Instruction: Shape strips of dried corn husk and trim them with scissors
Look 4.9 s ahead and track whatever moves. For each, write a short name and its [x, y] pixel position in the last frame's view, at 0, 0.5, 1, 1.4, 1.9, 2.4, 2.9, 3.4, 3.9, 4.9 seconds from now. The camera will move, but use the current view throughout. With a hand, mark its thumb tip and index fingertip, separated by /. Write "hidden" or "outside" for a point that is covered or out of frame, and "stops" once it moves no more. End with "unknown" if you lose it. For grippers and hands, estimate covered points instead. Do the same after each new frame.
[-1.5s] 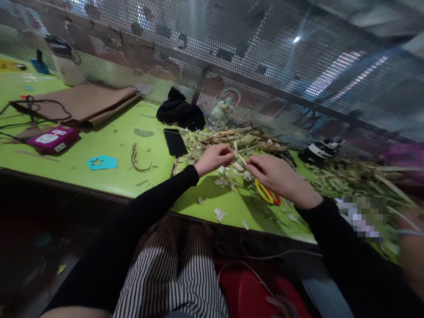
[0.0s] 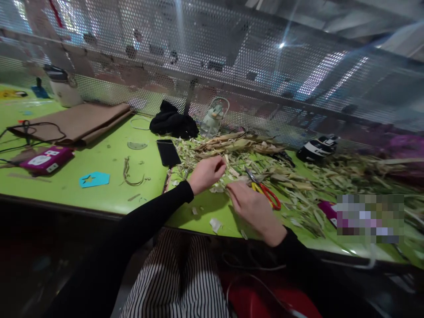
thin pale corn husk strip: [227, 177] [233, 177] [237, 179] [240, 180] [231, 171] [226, 167] [225, 168] [229, 168] [229, 173] [230, 177]
left hand: [225, 166]/[223, 170] [231, 168]/[229, 173] [238, 170]/[234, 175] [236, 193]/[234, 194] [226, 166]/[225, 168] [225, 163]/[223, 164] [225, 164]/[223, 168] [227, 170]/[227, 170] [230, 174]/[227, 178] [228, 183]/[225, 180]
right hand: [232, 189]/[227, 191] [231, 185]/[228, 191] [238, 180]/[234, 186] [241, 176]/[240, 182] [242, 170]/[240, 173] [228, 162]/[230, 164] [226, 165]/[229, 164] [230, 164]/[233, 171] [224, 169]/[228, 176] [233, 167]/[233, 165]

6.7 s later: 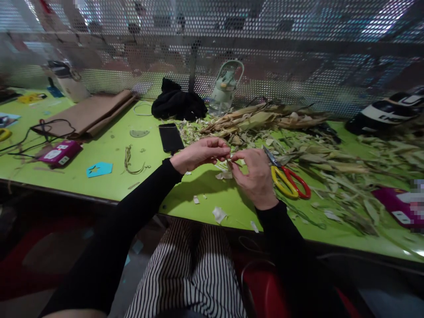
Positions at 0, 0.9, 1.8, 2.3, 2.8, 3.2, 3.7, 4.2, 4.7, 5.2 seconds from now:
left hand: [233, 151]/[226, 152] [230, 158]/[225, 157] [225, 156]/[231, 153] [223, 154]/[229, 153] [226, 156]/[231, 155] [225, 157]/[231, 157] [224, 157]/[230, 155] [228, 147]/[226, 151] [236, 155]/[231, 157] [235, 158]/[235, 156]
right hand: [232, 161]/[231, 163] [229, 160]/[228, 164] [228, 161]/[230, 161] [231, 155]/[232, 156] [236, 155]/[239, 162] [233, 161]/[236, 161] [235, 155]/[240, 164] [243, 162]/[250, 171] [242, 154]/[241, 153] [239, 153]/[238, 156]

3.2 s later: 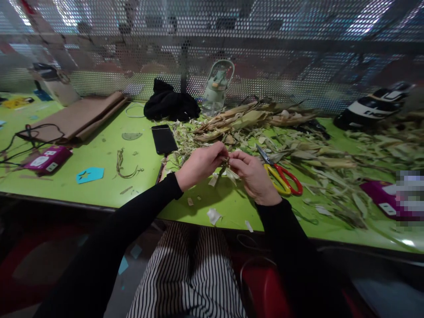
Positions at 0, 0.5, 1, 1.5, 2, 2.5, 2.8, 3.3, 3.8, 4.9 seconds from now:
thin pale corn husk strip: [226, 164] [227, 163] [228, 163] [229, 160] [229, 162] [234, 165] [241, 161] [227, 158] [231, 160] [225, 161]
left hand: [218, 157]/[223, 157] [217, 157]/[223, 155] [220, 147]/[218, 151] [228, 155]/[223, 157] [228, 158]/[227, 156] [230, 162]/[227, 164] [233, 168]/[227, 172] [228, 149]/[221, 151] [229, 154]/[225, 157] [228, 147]/[222, 157]
right hand: [226, 161]/[229, 160] [227, 155]/[232, 164] [234, 162]/[242, 171] [234, 153]/[233, 153] [230, 153]/[230, 156] [232, 154]/[234, 153] [232, 155]/[236, 153] [231, 157]/[226, 155] [242, 154]/[233, 156] [229, 156]/[230, 157]

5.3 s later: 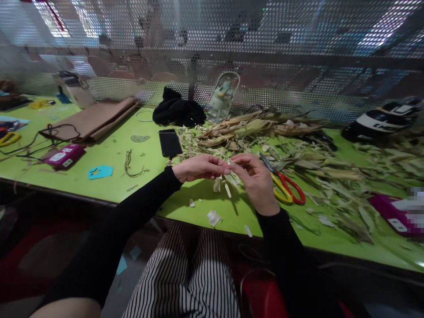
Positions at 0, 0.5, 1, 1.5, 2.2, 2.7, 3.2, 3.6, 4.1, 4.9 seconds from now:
thin pale corn husk strip: [227, 175] [228, 170] [229, 168] [229, 167] [225, 170] [224, 170] [228, 166] [231, 169] [236, 167] [234, 165]
left hand: [232, 173]/[227, 172] [230, 164]/[222, 164] [231, 165]/[223, 160] [227, 163]/[229, 159] [227, 166]/[217, 168] [226, 166]/[222, 168] [223, 156]/[219, 162] [226, 166]/[225, 170] [235, 163]/[233, 158] [233, 161]/[229, 159]
right hand: [229, 164]/[230, 164] [224, 165]/[226, 165] [229, 163]/[232, 167] [228, 162]/[231, 166] [227, 164]/[228, 167] [225, 166]/[226, 167] [234, 161]/[236, 164] [237, 158]/[240, 164] [233, 161]/[237, 162] [236, 157]/[235, 160]

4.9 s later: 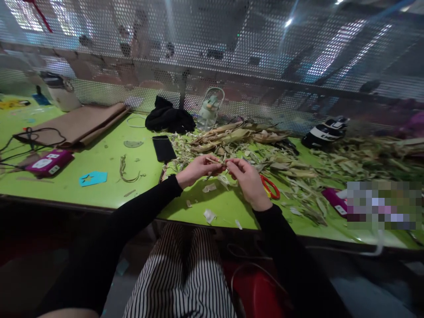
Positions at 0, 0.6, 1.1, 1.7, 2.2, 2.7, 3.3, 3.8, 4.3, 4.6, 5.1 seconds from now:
thin pale corn husk strip: [225, 168] [227, 169] [222, 169] [221, 163] [219, 163] [219, 163] [219, 164] [217, 161] [216, 158] [215, 157] [208, 158]
scissors with red and yellow handles: [266, 184] [260, 181] [256, 179] [274, 171] [258, 178] [256, 182] [258, 183] [256, 179] [256, 187] [256, 193] [247, 180]
left hand: [223, 165]/[219, 163] [227, 164]/[222, 167] [221, 160]/[218, 162] [220, 156]/[219, 155] [219, 156]/[218, 159] [221, 159]/[219, 162] [221, 162]/[220, 166] [220, 158]/[218, 161] [217, 153]/[214, 153] [216, 155]/[212, 153] [211, 157]/[208, 153]
right hand: [226, 161]/[225, 163] [229, 162]/[229, 166] [253, 174]/[254, 176] [275, 182]/[276, 180] [252, 188]/[252, 183] [251, 191]/[251, 189] [251, 191]/[256, 191] [249, 187]/[258, 191] unknown

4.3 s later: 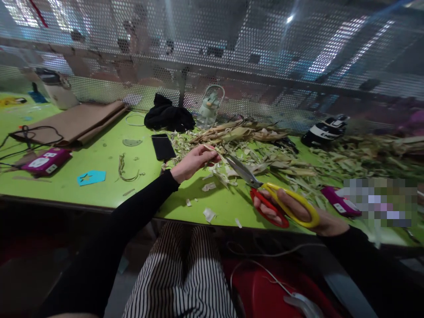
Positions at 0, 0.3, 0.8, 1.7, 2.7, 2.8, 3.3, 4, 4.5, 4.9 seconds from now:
thin pale corn husk strip: [216, 156] [215, 156] [208, 157] [206, 155] [210, 159] [209, 159] [207, 155] [209, 156] [217, 154] [214, 153]
scissors with red and yellow handles: [256, 186] [256, 192] [245, 179] [240, 185] [241, 187] [241, 187] [242, 186] [246, 190] [246, 187] [250, 182]
left hand: [216, 151]/[214, 152] [216, 154]/[212, 152] [210, 155]/[208, 151] [206, 155]/[204, 151] [214, 162]/[216, 157] [213, 163]/[215, 157] [208, 156]/[207, 153] [208, 157]/[211, 144] [208, 157]/[219, 144] [210, 156]/[212, 140]

